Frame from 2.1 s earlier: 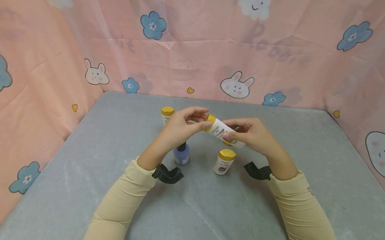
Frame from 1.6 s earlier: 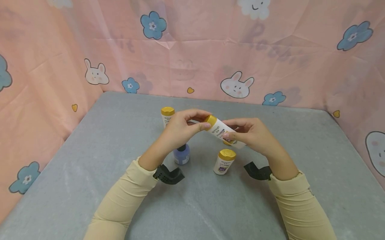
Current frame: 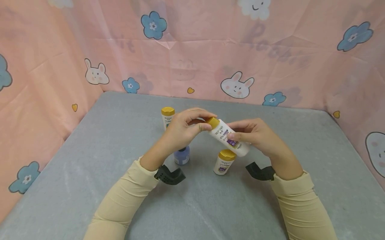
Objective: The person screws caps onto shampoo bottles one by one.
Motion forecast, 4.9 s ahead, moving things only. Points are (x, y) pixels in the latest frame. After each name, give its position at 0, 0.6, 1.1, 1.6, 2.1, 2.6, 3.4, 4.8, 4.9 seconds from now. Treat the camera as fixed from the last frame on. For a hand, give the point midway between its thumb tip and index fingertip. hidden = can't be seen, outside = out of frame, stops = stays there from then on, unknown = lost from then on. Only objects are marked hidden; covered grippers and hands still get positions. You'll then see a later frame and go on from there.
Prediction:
white shampoo bottle with purple label: (229, 138) (229, 131) (226, 128) (226, 128) (225, 128) (226, 128) stops
right hand: (230, 134) (227, 129) (226, 127) (226, 127) (225, 127) (226, 127) stops

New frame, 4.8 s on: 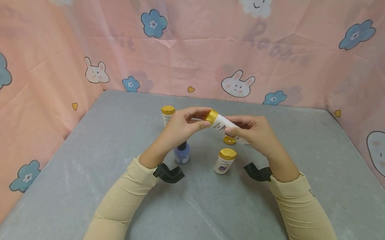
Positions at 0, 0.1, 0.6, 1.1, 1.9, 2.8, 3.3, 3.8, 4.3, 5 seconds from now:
white shampoo bottle with purple label: (229, 129) (229, 128) (229, 129) (229, 130) (219, 127) (203, 137) stops
yellow bottle cap: (212, 117) (212, 116) (212, 117) (212, 118) (209, 113) (205, 125) stops
left hand: (217, 117) (216, 117) (216, 117) (216, 118) (214, 115) (211, 125) (210, 124) (233, 129) (244, 135) (241, 140)
right hand: (229, 125) (229, 125) (229, 126) (229, 126) (222, 123) (214, 133) (217, 130) (237, 117) (266, 110) (260, 123)

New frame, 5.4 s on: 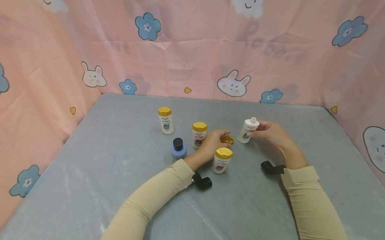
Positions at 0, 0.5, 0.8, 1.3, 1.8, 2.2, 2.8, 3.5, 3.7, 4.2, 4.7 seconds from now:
white shampoo bottle with teal label: (248, 131) (247, 130) (248, 130) (246, 128) (238, 129) (237, 129) (228, 127) (226, 130) (224, 130) (226, 132) (223, 131)
yellow bottle cap: (227, 140) (228, 143) (231, 140) (230, 128) (213, 119) (210, 116) (210, 117) (214, 122) stops
left hand: (236, 139) (237, 142) (240, 141) (238, 129) (221, 119) (217, 115) (216, 115) (218, 121) (218, 121) (218, 114) (219, 120)
right hand: (251, 129) (251, 129) (251, 126) (248, 122) (238, 122) (235, 125) (232, 126) (229, 129) stops

